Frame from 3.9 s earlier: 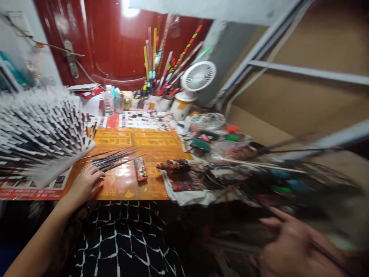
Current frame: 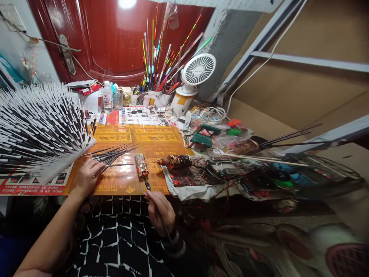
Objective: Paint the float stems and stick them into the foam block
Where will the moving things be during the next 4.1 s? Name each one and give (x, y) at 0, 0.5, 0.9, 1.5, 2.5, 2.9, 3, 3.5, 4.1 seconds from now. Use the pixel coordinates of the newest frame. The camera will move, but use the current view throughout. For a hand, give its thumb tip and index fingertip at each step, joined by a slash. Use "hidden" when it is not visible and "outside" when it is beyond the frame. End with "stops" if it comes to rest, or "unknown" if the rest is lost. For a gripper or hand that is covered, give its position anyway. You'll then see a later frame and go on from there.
thin dark paintbrush: (158, 211) (124, 203) (118, 204) (118, 205) (140, 202) (143, 195) (142, 196) (142, 194) (146, 199)
right hand: (151, 200)/(148, 192) (122, 198)/(116, 191) (117, 197)/(111, 189) (116, 196)/(111, 188) (135, 196)/(131, 189) (140, 190)/(138, 184) (139, 190)/(137, 183) (139, 189)/(138, 181) (142, 193)/(140, 189)

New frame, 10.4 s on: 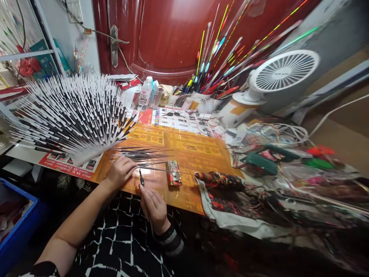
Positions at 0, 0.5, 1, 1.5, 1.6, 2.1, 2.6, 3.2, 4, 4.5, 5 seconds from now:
thin dark paintbrush: (147, 202) (146, 202) (146, 203) (145, 201) (146, 202) (174, 209) (174, 203) (174, 202) (181, 214) (186, 209) (187, 211)
thin black float stem: (152, 169) (152, 169) (152, 169) (152, 169) (152, 169) (152, 168) (153, 167) (152, 166) (149, 167) (97, 163) hidden
left hand: (137, 167)/(138, 167) (136, 167)/(138, 168) (137, 167)/(137, 168) (137, 167)/(137, 168) (137, 167)/(137, 168) (136, 166)/(137, 167) (136, 165)/(136, 165) (136, 164)/(136, 165) (134, 165)/(133, 168) (76, 159)/(85, 157) (87, 141)/(96, 144)
right hand: (143, 195)/(141, 187) (142, 195)/(140, 186) (142, 195)/(140, 187) (143, 195)/(140, 186) (143, 194)/(140, 186) (167, 200)/(167, 194) (170, 196)/(173, 189) (169, 195)/(172, 186) (174, 202)/(173, 196) (180, 208)/(176, 201) (180, 207)/(177, 202)

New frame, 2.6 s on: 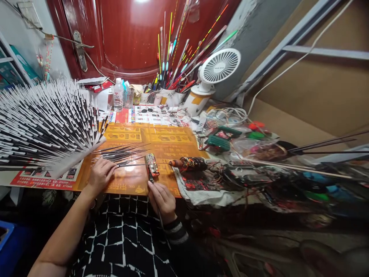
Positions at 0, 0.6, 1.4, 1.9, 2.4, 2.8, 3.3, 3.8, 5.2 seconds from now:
thin dark paintbrush: (154, 195) (154, 194) (161, 204) (165, 198) (165, 200) (167, 203) (171, 205) (172, 206) (165, 174)
thin black float stem: (132, 165) (132, 165) (129, 166) (71, 174) hidden hidden hidden hidden hidden
left hand: (116, 166)/(117, 167) (116, 166)/(117, 167) (114, 167)/(114, 170) (47, 174)/(56, 170) (58, 153)/(69, 154) (59, 166)/(69, 161) (106, 171)/(106, 171) (110, 166)/(113, 162) (115, 165)/(118, 163)
right hand: (151, 190)/(150, 183) (150, 189)/(149, 180) (155, 194)/(152, 189) (160, 199)/(156, 193) (159, 198)/(155, 194) (160, 197)/(156, 192) (161, 194)/(156, 189) (163, 195)/(159, 187) (162, 177)/(166, 163)

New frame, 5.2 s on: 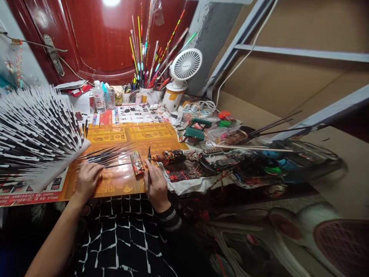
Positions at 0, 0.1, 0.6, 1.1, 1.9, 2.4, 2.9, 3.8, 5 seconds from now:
thin dark paintbrush: (149, 172) (151, 181) (120, 204) (118, 204) (117, 204) (132, 202) (141, 194) stops
right hand: (147, 175)/(147, 161) (147, 179)/(147, 168) (118, 199)/(112, 192) (115, 197)/(109, 191) (115, 197)/(108, 190) (129, 197)/(123, 191) (137, 189)/(135, 183) stops

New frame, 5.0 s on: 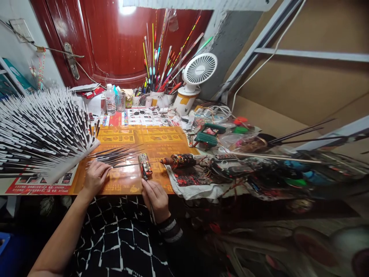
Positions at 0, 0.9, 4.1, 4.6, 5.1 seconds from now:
thin dark paintbrush: (149, 195) (155, 202) (355, 193) outside outside
thin black float stem: (126, 165) (63, 174) hidden hidden hidden
left hand: (109, 168)/(111, 169) (39, 174)/(51, 172) unknown
right hand: (145, 189)/(143, 180) (149, 198)/(145, 192) (327, 177)/(300, 176) (350, 189)/(320, 187) (359, 195)/(331, 194)

